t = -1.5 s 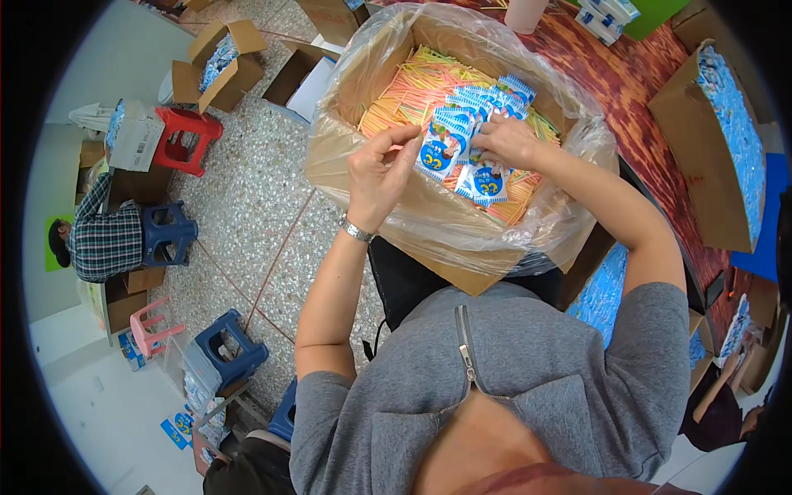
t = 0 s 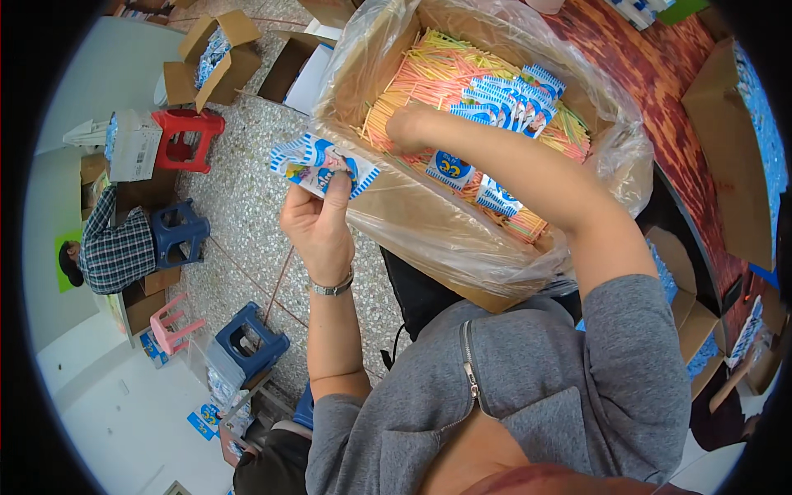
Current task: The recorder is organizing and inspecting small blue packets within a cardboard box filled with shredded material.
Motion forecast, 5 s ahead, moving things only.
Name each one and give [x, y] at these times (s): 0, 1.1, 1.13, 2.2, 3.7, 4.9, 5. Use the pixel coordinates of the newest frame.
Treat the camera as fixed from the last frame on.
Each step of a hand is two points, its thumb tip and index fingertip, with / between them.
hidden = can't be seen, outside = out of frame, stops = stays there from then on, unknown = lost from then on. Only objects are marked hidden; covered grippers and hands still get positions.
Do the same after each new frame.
blue and white packet: [324, 167] [381, 136] [385, 135] [408, 139] [449, 175] stops
blue and white packet: [499, 196] [499, 196] [499, 196] [499, 196] [508, 176] [326, 158] [328, 157]
left hand: [340, 175]/[330, 159] [393, 155]/[381, 159] [395, 153]/[381, 158] [422, 154]/[405, 148] [477, 169]/[468, 145] [337, 166]/[330, 154] [339, 166]/[332, 151]
right hand: [397, 148]/[408, 141] [434, 93]/[449, 105] [437, 94]/[451, 105] [433, 148]/[406, 93] [529, 136]/[528, 129] [402, 155]/[404, 147] [401, 156]/[405, 148]

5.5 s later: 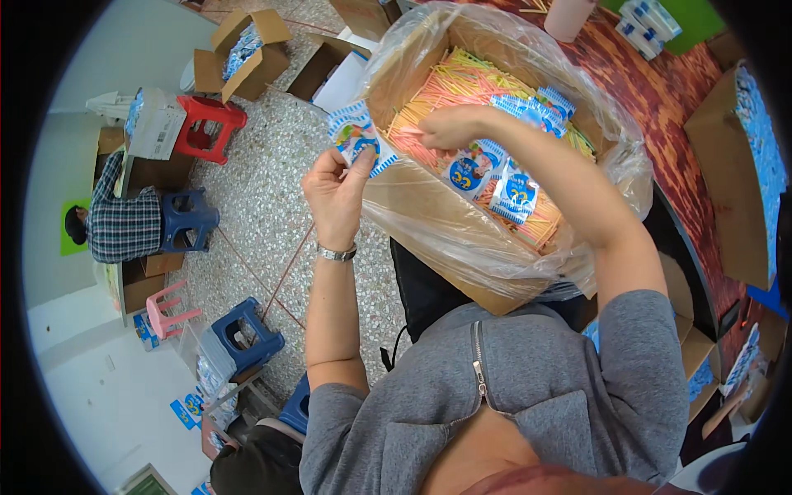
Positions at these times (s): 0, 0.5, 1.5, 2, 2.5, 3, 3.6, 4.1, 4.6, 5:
blue and white packet: [360, 140] [407, 135] [470, 173] stops
blue and white packet: [515, 194] [515, 194] [515, 194] [517, 190] [474, 153] [380, 122] [374, 131] [384, 129] [410, 122] [406, 129]
bunch of pink candy straws: [413, 130] [437, 106] hidden hidden hidden hidden hidden hidden hidden hidden
bunch of pink candy straws: hidden hidden hidden hidden hidden hidden hidden [439, 77] [436, 75] [432, 101]
left hand: [368, 152]/[363, 157] [411, 151]/[396, 154] [440, 157]/[437, 141] [440, 155]/[439, 143] [472, 159]/[474, 148] [395, 131]/[391, 137] [384, 141]/[380, 150] [391, 138]/[389, 147] [415, 138]/[402, 142] [416, 142]/[400, 145]
right hand: [424, 146]/[439, 151] [447, 122]/[471, 119] [475, 159]/[474, 139] [532, 173]/[539, 162] [497, 122]/[504, 112] [388, 98]/[388, 93] [463, 121]/[463, 115] [441, 90]/[440, 83] [437, 95]/[457, 99] [447, 104]/[463, 88]

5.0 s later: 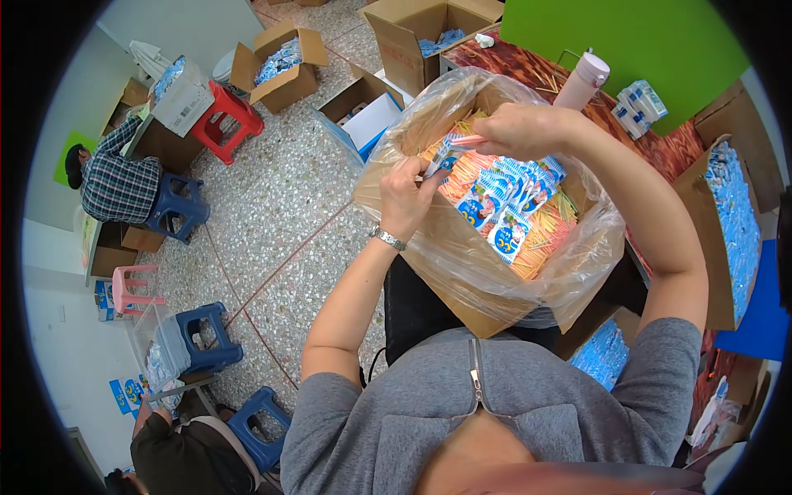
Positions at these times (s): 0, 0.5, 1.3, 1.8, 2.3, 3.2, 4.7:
blue and white packet: [442, 157] [453, 151] [472, 214] [473, 212] [473, 212] hidden hidden
stack of blue and white packets: [516, 186] [516, 186] [511, 188] [517, 187] [509, 185] [487, 190] [472, 207]
left hand: [443, 172]/[430, 172] [457, 173]/[455, 165] [474, 215]/[480, 178] [510, 164]/[515, 154] [508, 172]/[512, 164] [479, 183]/[482, 163] [486, 175]/[478, 181]
right hand: [479, 145]/[491, 137] [463, 154]/[447, 107] [534, 161]/[534, 153] [536, 199]/[554, 193] [529, 189]/[546, 183] [506, 187]/[508, 166] [478, 233]/[478, 178]

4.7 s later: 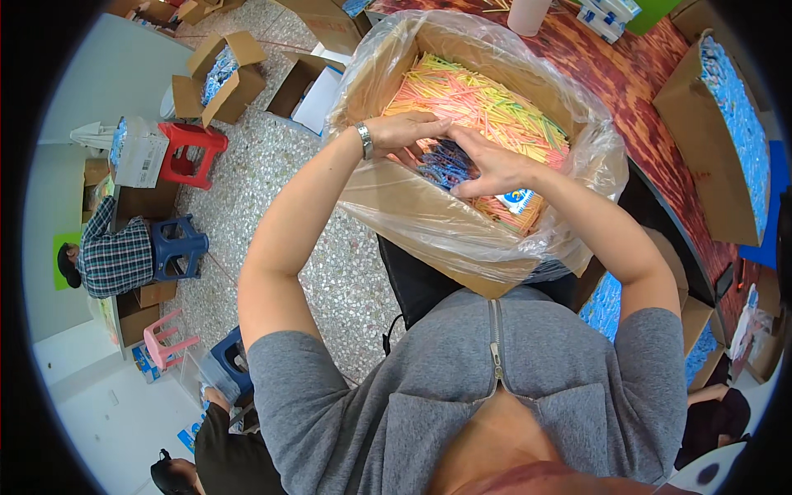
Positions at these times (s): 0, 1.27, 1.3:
stack of blue and white packets: [445, 165] [513, 115] [517, 112]
left hand: [450, 126]/[446, 132] [507, 67]/[494, 92] [517, 65]/[500, 87]
right hand: [459, 192]/[443, 130] [521, 126]/[512, 86] [531, 122]/[520, 82]

